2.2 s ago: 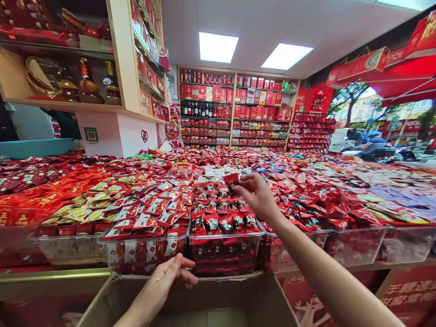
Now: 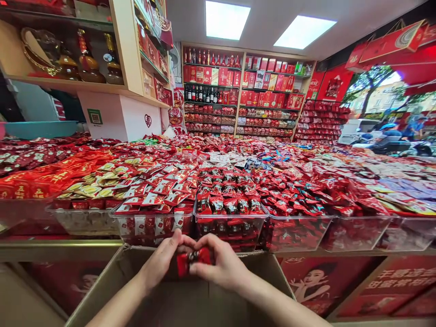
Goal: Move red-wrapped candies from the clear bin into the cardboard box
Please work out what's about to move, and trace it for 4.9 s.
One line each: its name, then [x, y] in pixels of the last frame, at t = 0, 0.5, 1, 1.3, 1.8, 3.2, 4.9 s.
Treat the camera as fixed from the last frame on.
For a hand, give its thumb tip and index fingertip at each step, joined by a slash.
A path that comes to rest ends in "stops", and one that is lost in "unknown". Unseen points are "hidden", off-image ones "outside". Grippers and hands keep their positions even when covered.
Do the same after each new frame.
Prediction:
red-wrapped candy: [193, 260] [203, 250] [202, 245] [202, 247] [203, 255] hidden hidden
left hand: [190, 233]/[199, 251] [202, 239]/[207, 254] [202, 244]/[205, 245] [201, 242]/[204, 248] [201, 240]/[200, 253] [190, 232]/[198, 248] [197, 246]/[197, 255]
right hand: [190, 280]/[196, 261] [210, 244]/[213, 249] [208, 249]/[217, 250] [207, 255]/[213, 249] [203, 279]/[207, 250] [237, 194]/[234, 185] unknown

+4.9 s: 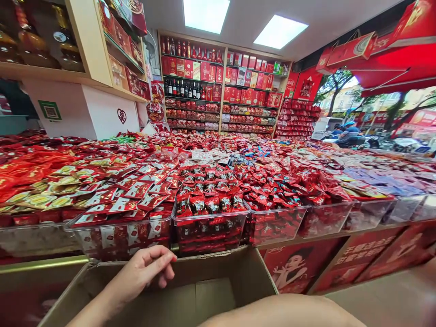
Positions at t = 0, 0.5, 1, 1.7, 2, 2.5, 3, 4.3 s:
red-wrapped candy: hidden hidden [159, 321] [177, 253] [174, 252] [175, 254] [197, 162] hidden
left hand: [175, 254]/[175, 263] [178, 257]/[175, 265] [161, 244]/[171, 268] [173, 246]/[174, 253] [173, 250]/[175, 244] [161, 239]/[169, 260] [165, 243]/[169, 258] [164, 243]/[167, 258]

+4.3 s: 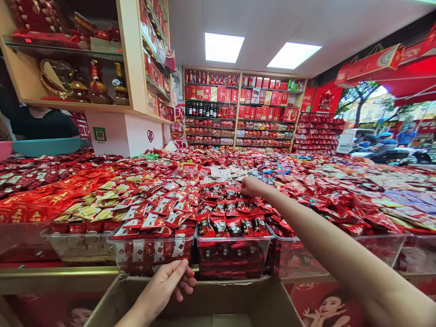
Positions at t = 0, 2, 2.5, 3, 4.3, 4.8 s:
red-wrapped candy: hidden hidden hidden hidden [197, 291] [202, 273]
left hand: [190, 260]/[192, 277] [191, 263]/[193, 278] [190, 263]/[192, 280] [187, 263]/[193, 284] [198, 269]/[201, 270] [192, 263]/[198, 276]

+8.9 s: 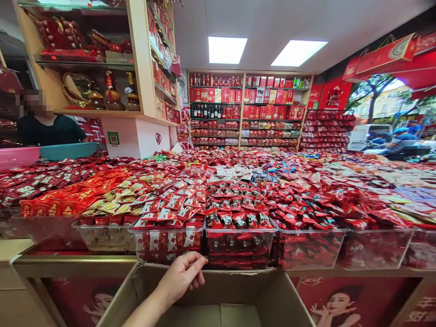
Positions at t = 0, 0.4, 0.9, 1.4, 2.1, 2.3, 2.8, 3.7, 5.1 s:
red-wrapped candy: hidden hidden [209, 272] [212, 273] [214, 276] [212, 274] [210, 273] [207, 277] [206, 287]
left hand: [206, 257]/[207, 266] [199, 250]/[206, 268] [212, 262]/[213, 262] [214, 278]/[217, 268] [210, 257]/[212, 272] [211, 256]/[210, 256] [210, 258]/[211, 253] [211, 264]/[211, 265] [209, 273]/[212, 261]

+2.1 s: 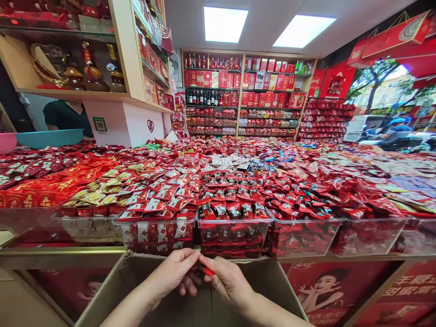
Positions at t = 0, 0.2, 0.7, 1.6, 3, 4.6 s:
red-wrapped candy: [205, 269] [203, 267] [201, 266] [198, 269] [195, 281] [233, 171]
left hand: [201, 250]/[204, 264] [202, 249]/[202, 248] [201, 251]/[202, 245] [202, 258]/[202, 257] [199, 267]/[203, 254] [189, 252]/[193, 253]
right hand: [208, 279]/[198, 258] [206, 287]/[203, 250] [207, 264]/[209, 271] [202, 268]/[206, 277] [202, 285]/[206, 271] [235, 176]/[238, 177]

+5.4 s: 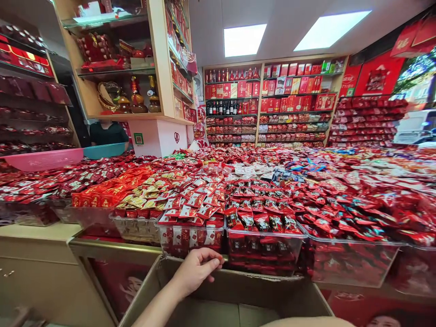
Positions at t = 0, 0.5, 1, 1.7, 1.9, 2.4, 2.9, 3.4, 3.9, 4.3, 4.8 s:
red-wrapped candy: hidden hidden hidden [234, 282] [236, 279] [235, 278] [236, 276] [233, 267] [233, 265] [233, 271] [238, 267]
left hand: [223, 261]/[225, 262] [222, 262]/[225, 263] [218, 267]/[224, 260] [235, 283]/[236, 261] [237, 293]/[240, 269] [236, 287]/[239, 267] [236, 284]/[237, 265] [232, 267]/[233, 257] [232, 272]/[233, 258] [234, 272]/[236, 277] [231, 281]/[240, 271]

